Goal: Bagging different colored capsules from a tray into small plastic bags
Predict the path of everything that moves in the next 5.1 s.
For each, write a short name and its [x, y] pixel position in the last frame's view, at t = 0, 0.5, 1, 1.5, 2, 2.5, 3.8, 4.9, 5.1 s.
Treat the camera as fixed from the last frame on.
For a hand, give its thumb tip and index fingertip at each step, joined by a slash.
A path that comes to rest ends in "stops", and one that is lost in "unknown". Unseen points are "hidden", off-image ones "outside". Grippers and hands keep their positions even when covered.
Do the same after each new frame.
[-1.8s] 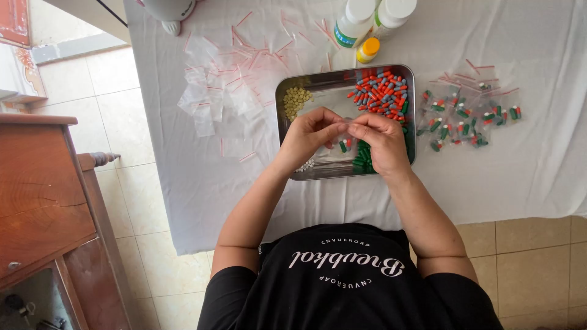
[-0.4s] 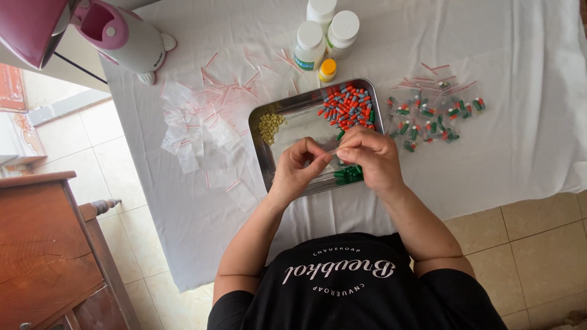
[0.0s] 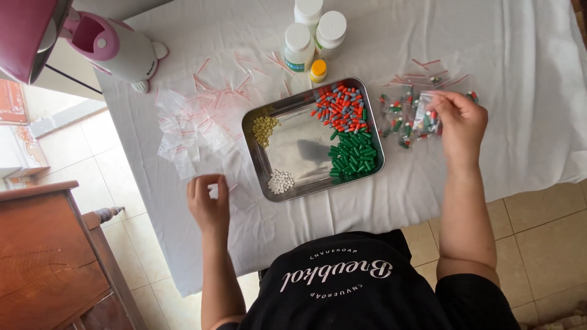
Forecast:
small clear zip bag: [238, 195] [230, 192] [225, 192] [241, 178] [303, 160] [334, 159] [308, 155] [313, 158] [312, 160]
small clear zip bag: hidden hidden hidden hidden [281, 166] [207, 151] [220, 163] stops
left hand: [220, 178]/[221, 182] [230, 183]/[225, 179] [217, 181]/[214, 178] [231, 174]/[235, 172] [279, 163]/[282, 159] [219, 143]/[204, 133] [306, 154]/[305, 148] [312, 155]/[309, 139] [314, 162]/[315, 144]
right hand: [436, 97]/[433, 93] [451, 94]/[457, 78] [363, 130]/[359, 123] [311, 170]/[303, 162] [318, 160]/[317, 158] [332, 151]/[333, 148] [313, 151]/[307, 143] [318, 152]/[316, 150] [314, 158]/[316, 154]

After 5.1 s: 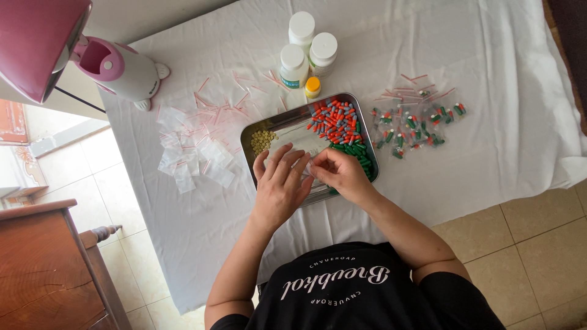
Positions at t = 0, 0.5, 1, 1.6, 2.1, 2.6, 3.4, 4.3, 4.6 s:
small clear zip bag: [308, 169] [309, 175] [301, 187] [277, 177] [293, 178] [296, 174] [289, 167] [265, 170] [252, 173]
left hand: [310, 173]/[310, 155] [314, 182]/[314, 165] [315, 187]/[316, 172] [287, 178]/[281, 164] [305, 182]/[300, 164] [309, 175]/[304, 157] [300, 171]/[291, 153] [276, 169]/[263, 152] [264, 174]/[249, 160]
right hand: [311, 169]/[312, 165] [312, 174]/[319, 174] [310, 196]/[311, 187] [333, 167]/[328, 161] [325, 166]/[327, 165] [307, 169]/[303, 163] [306, 121]/[308, 125] [305, 149]/[301, 147] [284, 145]/[280, 140]

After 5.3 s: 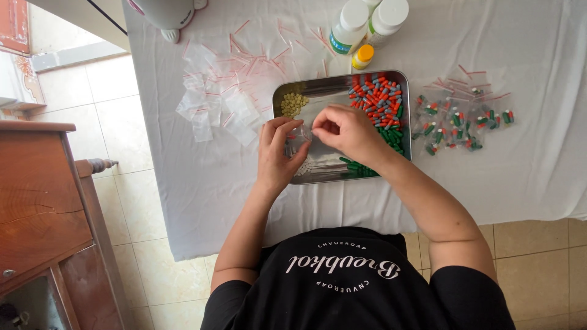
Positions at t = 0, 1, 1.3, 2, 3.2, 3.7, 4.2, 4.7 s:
small clear zip bag: [298, 137] [281, 136] [285, 138] [308, 144] [328, 147] [332, 148] [338, 153] [349, 156]
green capsule: hidden hidden hidden hidden [328, 161] [332, 162] [339, 165] [349, 164]
orange and gray capsule: hidden [273, 140] [278, 143] hidden [330, 156] [335, 154] [340, 159] [348, 163]
left hand: [307, 143]/[301, 123] [292, 141]/[284, 122] [297, 145]/[289, 124] [317, 151]/[312, 130] [326, 152]/[322, 133] [325, 142]/[327, 132] [335, 141]/[332, 140] [337, 148]/[335, 146]
right hand: [314, 131]/[315, 127] [310, 159]/[311, 154] [310, 158]/[312, 155] [318, 145]/[319, 139] [332, 136]/[330, 136] [338, 134]/[335, 136] [337, 139]/[337, 145] [344, 144]/[346, 148]

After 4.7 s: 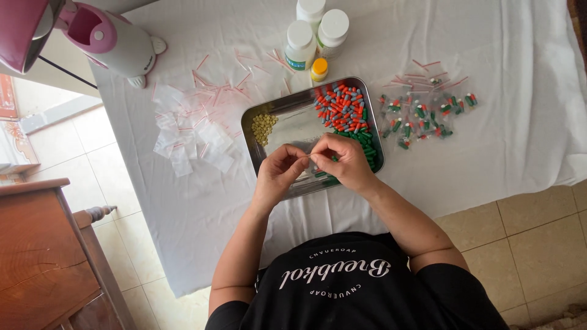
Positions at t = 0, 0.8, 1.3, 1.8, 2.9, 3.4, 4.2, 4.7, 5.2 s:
small clear zip bag: [317, 167] [326, 172] [395, 132] [418, 108] stops
small clear zip bag: [219, 160] [219, 160] [219, 160] [218, 159] [196, 180] [294, 164] [303, 145] [303, 153] [297, 151]
green capsule: [320, 174] [366, 156] [395, 145] hidden hidden hidden hidden hidden hidden
orange and gray capsule: [319, 173] [333, 177] [398, 139] hidden hidden hidden hidden hidden hidden
left hand: [307, 160]/[305, 159] [313, 167]/[308, 167] [237, 151]/[236, 153] [226, 160]/[222, 150] [188, 180]/[187, 184] [281, 161]/[280, 162] [305, 155]/[304, 153] [304, 155]/[300, 157] [301, 158]/[296, 164]
right hand: [311, 156]/[313, 159] [324, 164]/[326, 165] [400, 119]/[398, 116] [428, 99]/[436, 87] [354, 144]/[349, 135] [315, 162]/[311, 158] [311, 154]/[305, 146] [309, 153]/[305, 150] [304, 152]/[299, 148]

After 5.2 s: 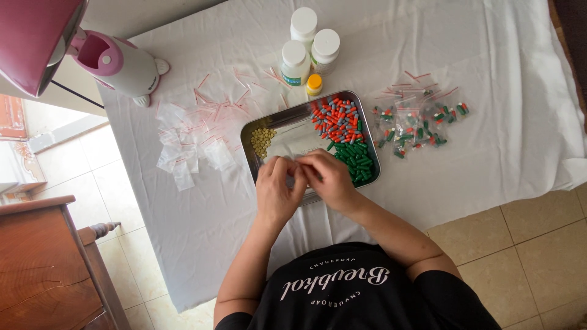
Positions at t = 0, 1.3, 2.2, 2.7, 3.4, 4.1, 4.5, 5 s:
small clear zip bag: [295, 163] [308, 174] [298, 176] [292, 176] [291, 175] [296, 174] [311, 177] [286, 166]
left hand: [299, 169]/[295, 176] [314, 180]/[313, 165] [322, 196]/[319, 183] [304, 183]/[298, 166] [302, 182]/[294, 164] [309, 181]/[301, 163] [327, 181]/[320, 162] [298, 169]/[286, 151]
right hand: [302, 164]/[297, 160] [317, 168]/[320, 172] [313, 199]/[318, 200] [336, 180]/[330, 174] [325, 181]/[330, 179] [331, 177]/[332, 170] [325, 171]/[321, 168] [341, 130]/[339, 127]

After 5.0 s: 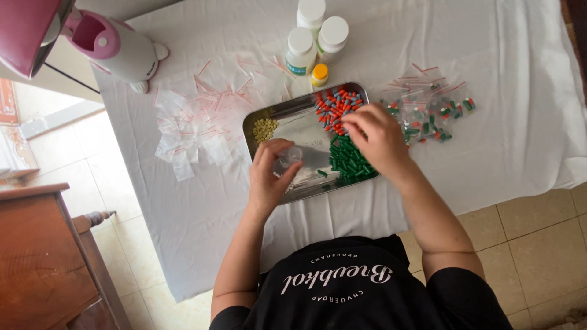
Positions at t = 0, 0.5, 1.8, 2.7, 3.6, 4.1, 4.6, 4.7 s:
small clear zip bag: [289, 158] [285, 156] [290, 159] [259, 152] [257, 156] [259, 161] [246, 164] [247, 164]
left hand: [301, 162]/[289, 143] [297, 161]/[287, 143] [304, 164]/[293, 146] [273, 153]/[257, 139] [270, 158]/[254, 143] [273, 163]/[258, 147] [260, 168]/[241, 153] [260, 169]/[243, 154]
right hand: [345, 123]/[344, 119] [321, 116]/[323, 120] [304, 150]/[303, 149] [282, 137]/[274, 128] [273, 133]/[273, 131] [280, 153]/[278, 150] [285, 177]/[284, 173] [285, 177]/[285, 174]

